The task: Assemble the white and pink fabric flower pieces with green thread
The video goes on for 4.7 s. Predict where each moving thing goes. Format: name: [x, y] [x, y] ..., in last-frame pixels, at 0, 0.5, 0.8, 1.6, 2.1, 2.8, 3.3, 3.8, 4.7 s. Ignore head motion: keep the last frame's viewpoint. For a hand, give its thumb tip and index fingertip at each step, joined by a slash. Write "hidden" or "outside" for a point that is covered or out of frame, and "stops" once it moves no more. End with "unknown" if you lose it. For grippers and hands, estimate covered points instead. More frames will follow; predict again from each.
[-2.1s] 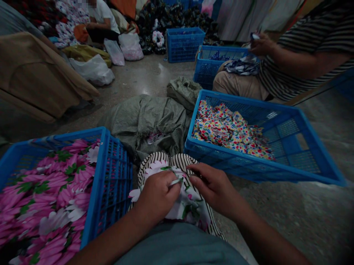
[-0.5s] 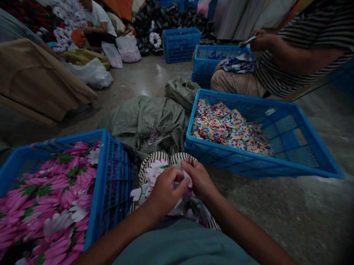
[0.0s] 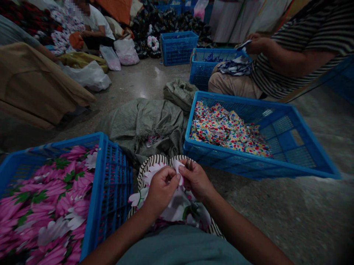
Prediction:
white and pink fabric flower piece: [178, 174] [179, 175] [178, 175] [175, 173] [156, 185] hidden hidden hidden hidden
white and pink fabric flower piece: hidden hidden hidden hidden hidden [168, 204] [172, 185] [169, 187] [158, 189]
small dark thread snips: [189, 164] [191, 166] hidden hidden hidden [185, 188] [187, 168] [188, 171] hidden
left hand: [180, 175]/[177, 183] [177, 172]/[177, 180] [176, 171]/[176, 179] [167, 166]/[170, 168] [142, 158]/[152, 174] [150, 196]/[151, 191] [164, 187]/[172, 184] [163, 173]/[160, 175] [157, 172]/[158, 173]
right hand: [179, 166]/[178, 167] [179, 171]/[181, 171] [176, 178]/[179, 174] [184, 166]/[187, 174] [163, 176]/[168, 185] [178, 192]/[184, 193] [179, 170]/[182, 174] [175, 173]/[178, 177] [169, 181]/[166, 187]

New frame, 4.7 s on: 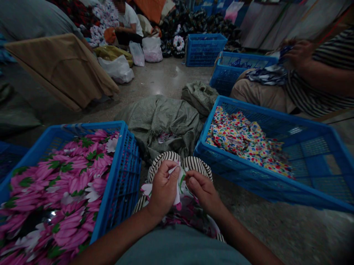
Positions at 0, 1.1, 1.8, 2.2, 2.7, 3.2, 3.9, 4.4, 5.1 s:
white and pink fabric flower piece: [177, 184] [182, 188] [184, 188] [185, 187] [186, 186] [186, 187] [178, 187] [182, 186] [182, 177]
small dark thread snips: hidden [190, 182] [189, 178] [189, 178] hidden hidden hidden [199, 174] [202, 168]
left hand: [178, 167]/[179, 168] [178, 178]/[184, 175] [179, 179]/[183, 179] [181, 180]/[184, 179] [181, 182]/[185, 179] [179, 182]/[185, 179] [183, 171]/[184, 174] [183, 164]/[181, 167] [181, 176]/[180, 165]
right hand: [188, 178]/[183, 183] [189, 187]/[185, 180] [189, 184]/[190, 182] [190, 183]/[191, 185] [191, 184]/[193, 187] [191, 185]/[194, 188] [207, 169]/[202, 172] [192, 174]/[193, 180] [194, 168]/[194, 172]

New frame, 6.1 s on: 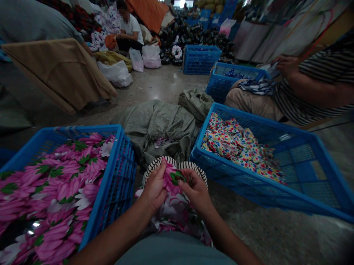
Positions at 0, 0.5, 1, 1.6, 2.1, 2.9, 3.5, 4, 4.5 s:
white and pink fabric flower piece: [173, 180] [175, 189] hidden hidden hidden hidden hidden hidden hidden
white and pink fabric flower piece: hidden hidden hidden [176, 197] [185, 178] [180, 191] [178, 199] [180, 204] [180, 206]
small dark thread snips: hidden hidden hidden [205, 184] [205, 178] [194, 185] hidden hidden hidden
left hand: [168, 160]/[172, 168] [167, 168]/[175, 172] unknown
right hand: [180, 182]/[183, 175] [179, 177]/[182, 184] [200, 176]/[204, 181] [199, 184]/[201, 191] [196, 178]/[198, 185] [187, 188]/[189, 195] [197, 184]/[192, 195] [197, 185]/[197, 200] [196, 189]/[195, 203]

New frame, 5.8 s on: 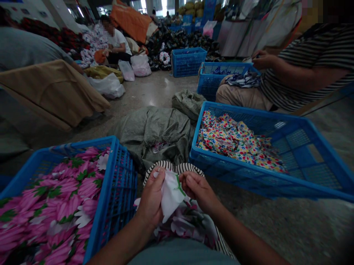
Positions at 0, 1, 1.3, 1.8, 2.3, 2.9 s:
right hand: [186, 176]/[180, 184] [184, 181]/[180, 185] [181, 184]/[180, 187] [194, 175]/[188, 177] [185, 184]/[179, 179] [188, 180]/[181, 180]

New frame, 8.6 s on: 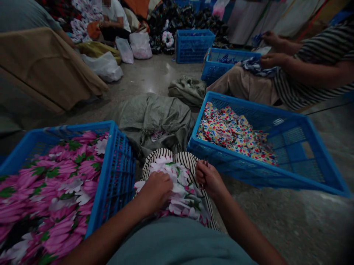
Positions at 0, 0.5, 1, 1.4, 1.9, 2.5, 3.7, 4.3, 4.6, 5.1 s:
white and pink fabric flower piece: [170, 184] [181, 179] [176, 173] [175, 176] [178, 182] [179, 184] [181, 184] [178, 181] [177, 182] [179, 175]
small dark thread snips: [205, 163] [194, 168] [196, 169] [193, 169] [191, 169] [192, 170] [201, 170] [191, 169] hidden hidden
left hand: [173, 193]/[173, 193] [177, 178]/[177, 175] [176, 171]/[176, 167] [176, 167]/[178, 164] [181, 171]/[182, 170] [183, 171]/[183, 170] [186, 173]/[186, 177] [186, 177]/[180, 186] [183, 179]/[179, 188] [180, 176]/[182, 179]
right hand: [198, 161]/[201, 169] [184, 171]/[181, 173] [184, 171]/[185, 175] [191, 176]/[188, 169] [188, 175]/[186, 168] [190, 175]/[187, 166] [197, 172]/[194, 161] [184, 174]/[184, 175] [191, 159]/[192, 163] [185, 176]/[186, 186]

